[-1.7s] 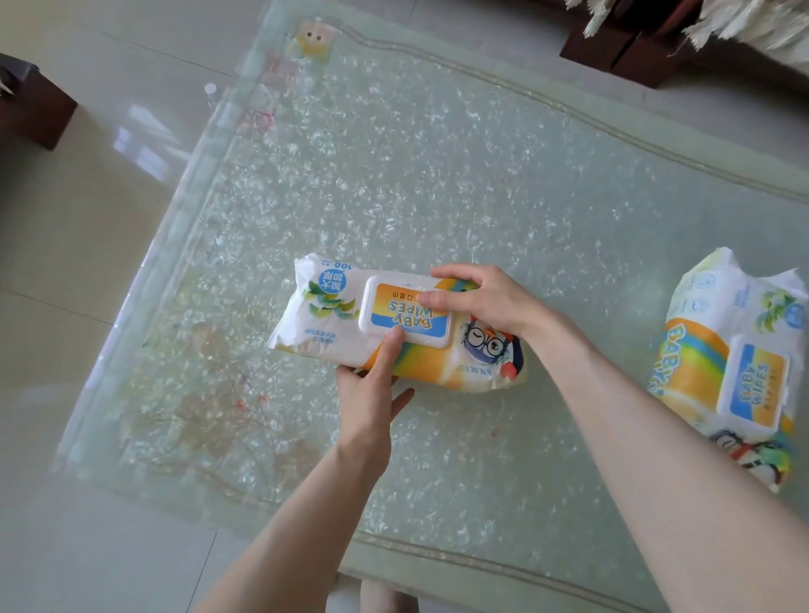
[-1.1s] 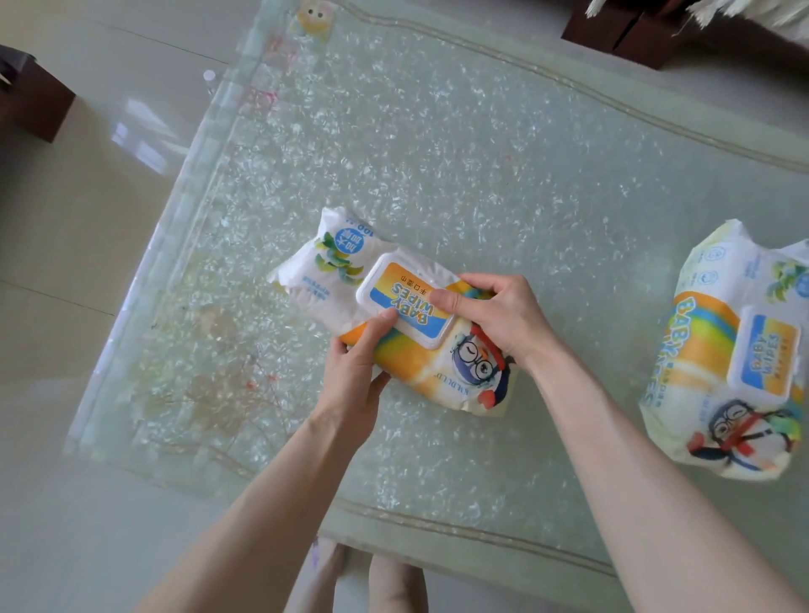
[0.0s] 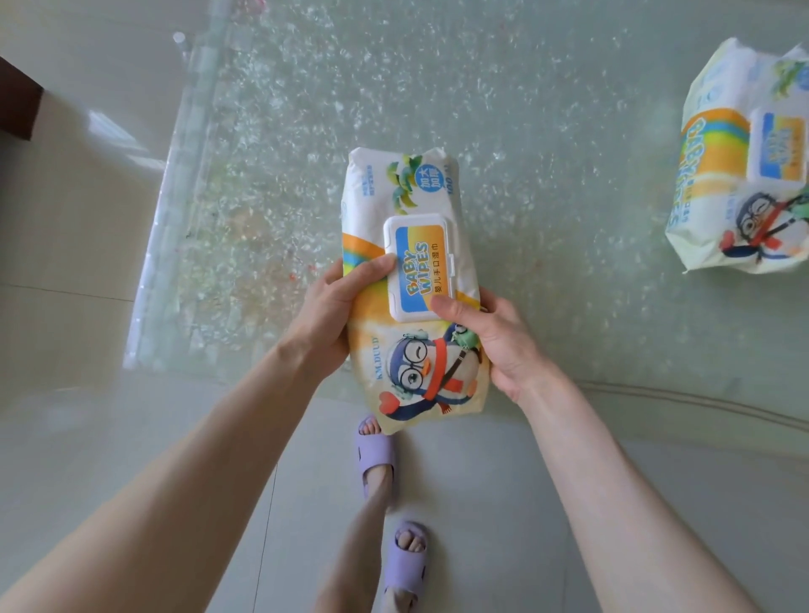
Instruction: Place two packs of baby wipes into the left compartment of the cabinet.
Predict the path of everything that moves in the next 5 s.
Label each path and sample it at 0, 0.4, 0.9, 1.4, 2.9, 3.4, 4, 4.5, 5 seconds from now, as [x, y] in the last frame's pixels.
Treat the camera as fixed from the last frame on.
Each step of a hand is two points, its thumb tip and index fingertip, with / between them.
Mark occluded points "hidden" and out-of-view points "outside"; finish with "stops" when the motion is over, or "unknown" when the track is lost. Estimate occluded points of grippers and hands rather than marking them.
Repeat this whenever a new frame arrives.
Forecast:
white and yellow penguin baby wipes pack: [413, 284] [423, 428] [381, 592] outside [398, 405] [394, 417] [356, 438] [311, 439] [309, 436]
white cabinet door with knob: hidden hidden [278, 360] [278, 360] [278, 360] [294, 373] [269, 421] [218, 413] [204, 417]
left hand: [395, 263]/[403, 262] [404, 417]/[407, 385] [359, 598]/[369, 540] outside/[345, 580] [349, 370]/[339, 363] [344, 384]/[333, 389] [303, 456]/[286, 441] [245, 456]/[226, 441] [217, 457]/[193, 455]
right hand: [430, 306]/[427, 289] [444, 465]/[437, 423] outside/[400, 578] outside [397, 428]/[404, 404] [394, 439]/[400, 413] [357, 463]/[366, 434] [315, 463]/[322, 429] [312, 461]/[321, 426]

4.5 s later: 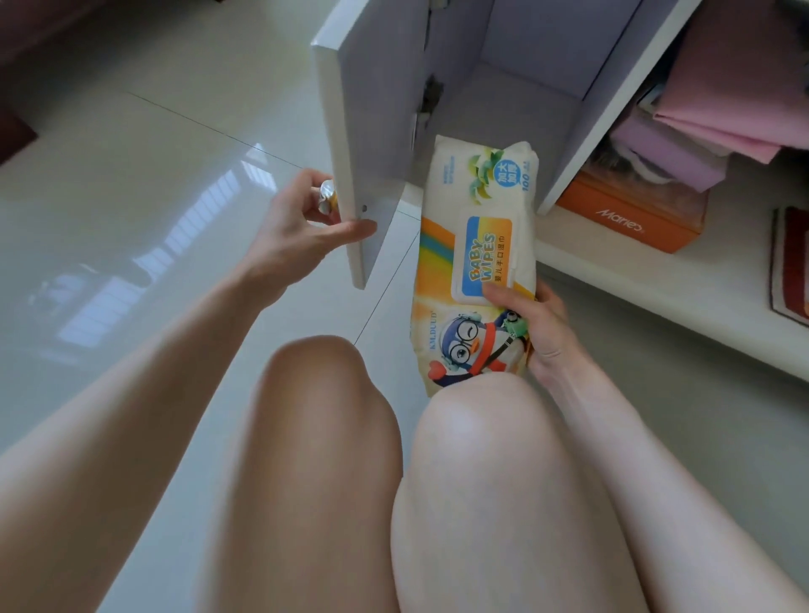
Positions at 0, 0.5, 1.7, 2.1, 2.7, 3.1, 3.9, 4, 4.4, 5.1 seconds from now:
white and yellow penguin baby wipes pack: [477, 262] [469, 261] [496, 248] [498, 210] [504, 151] [494, 124] [499, 117] [497, 118] [496, 106] [494, 96]
white cabinet door with knob: [373, 120] [348, 117] [356, 102] stops
left hand: [373, 224]/[348, 197] [331, 199]/[301, 167] [432, 243]/[414, 264] [466, 212]/[451, 216] [480, 156]/[464, 161] [476, 128]/[468, 135] [494, 162]/[458, 128] [489, 164]/[456, 129] [485, 145]/[454, 111] [484, 165]/[462, 126]
right hand: [480, 295]/[486, 270] [474, 291]/[481, 270] [497, 275]/[509, 256] [498, 235]/[512, 218] [497, 175]/[504, 168] [486, 138]/[493, 142] [497, 160]/[523, 138] [497, 165]/[524, 140] [495, 151]/[516, 125] [500, 133]/[519, 106]

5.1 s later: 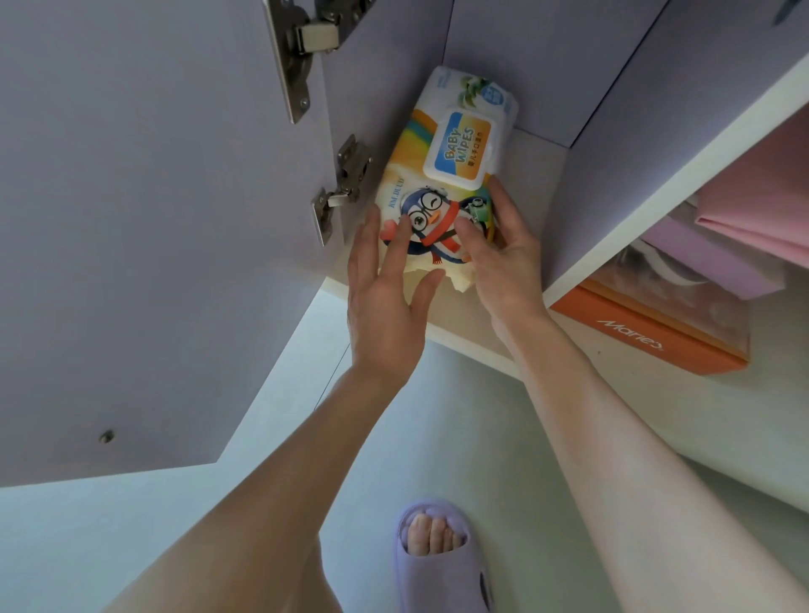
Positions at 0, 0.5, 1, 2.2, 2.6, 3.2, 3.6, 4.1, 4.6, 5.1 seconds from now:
white and yellow penguin baby wipes pack: [446, 171] [442, 154] [443, 139] outside stops
left hand: [436, 267]/[401, 210] [425, 240]/[396, 191] [425, 222]/[395, 175] [494, 352]/[368, 217] unknown
right hand: [458, 219]/[484, 176] [450, 204]/[477, 165] [449, 189]/[475, 152] [577, 284]/[588, 233] unknown

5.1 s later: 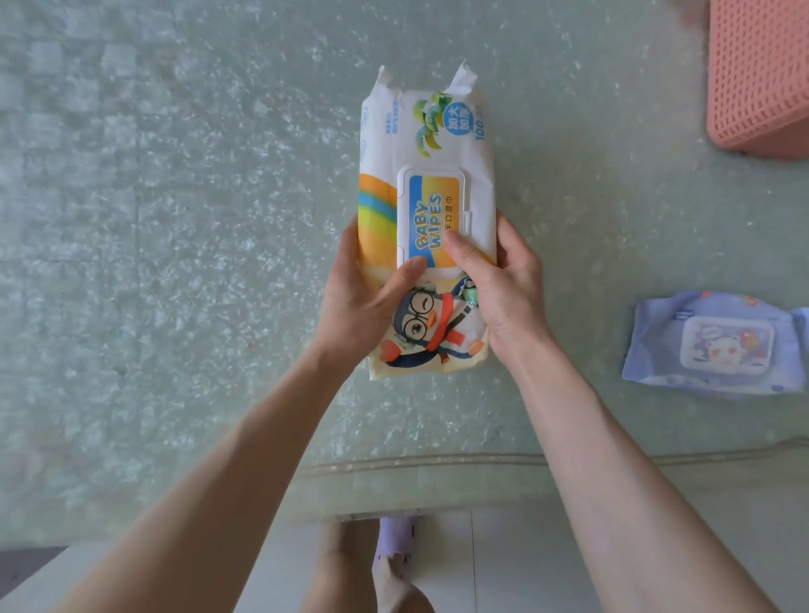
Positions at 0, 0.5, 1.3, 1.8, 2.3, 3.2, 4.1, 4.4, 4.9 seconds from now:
white and yellow penguin baby wipes pack: [426, 225] [278, 445] outside [66, 594] [97, 447] [82, 405] [75, 401] [69, 401] [58, 377]
left hand: [423, 256]/[392, 221] [263, 514]/[220, 489] outside outside [84, 485]/[63, 470] [116, 457]/[64, 441] [106, 447]/[71, 434] [96, 447]/[61, 434] [77, 421]/[45, 407]
right hand: [442, 237]/[452, 210] [283, 478]/[288, 445] outside outside/[65, 593] [92, 475]/[104, 446] [79, 426]/[92, 398] [105, 442]/[111, 402] [102, 438]/[101, 406] [89, 411]/[87, 380]

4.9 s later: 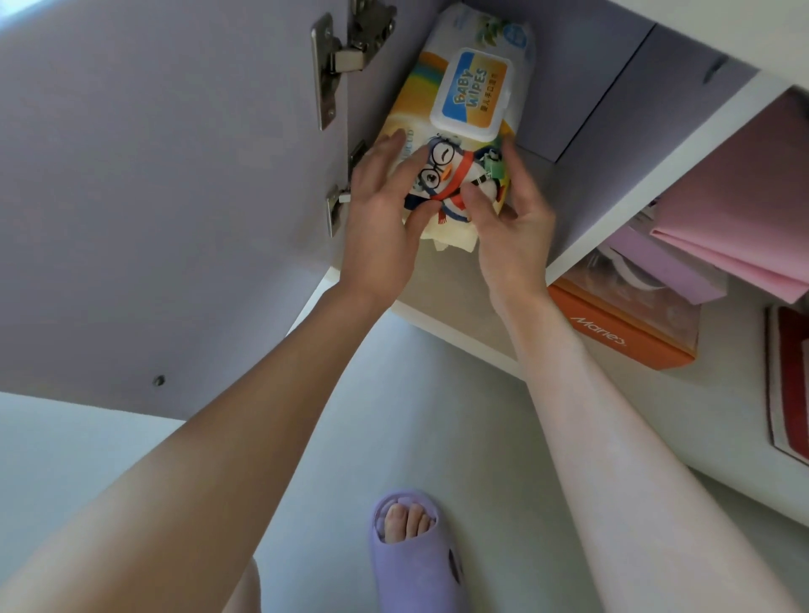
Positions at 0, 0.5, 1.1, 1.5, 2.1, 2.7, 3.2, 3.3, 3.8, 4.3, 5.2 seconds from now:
white and yellow penguin baby wipes pack: [460, 120] [462, 97] [459, 87] [456, 98] [474, 52] stops
left hand: [432, 195]/[418, 144] [429, 176]/[418, 125] [417, 167]/[417, 119] [418, 207]/[416, 156] unknown
right hand: [465, 190]/[500, 145] [473, 167]/[507, 124] [467, 155]/[489, 116] [464, 181]/[493, 140] unknown

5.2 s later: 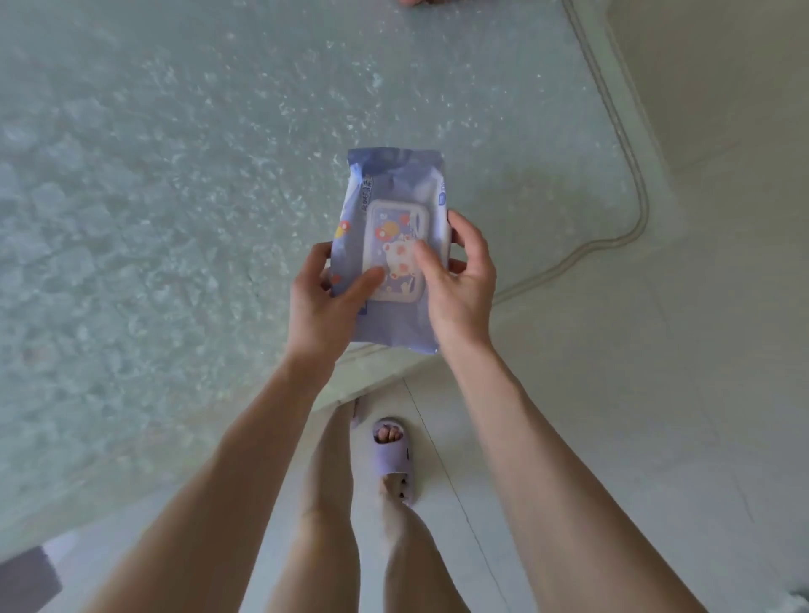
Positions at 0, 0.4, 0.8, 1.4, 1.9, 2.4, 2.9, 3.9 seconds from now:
small purple wipes pack: [393, 248] [230, 385] [62, 573] outside outside [1, 521] outside outside
left hand: [379, 271]/[362, 256] [216, 423]/[191, 425] outside outside outside outside outside outside
right hand: [412, 241]/[439, 217] [243, 374]/[259, 328] [66, 566]/[72, 518] outside outside [1, 521]/outside [9, 510]/[12, 471] outside

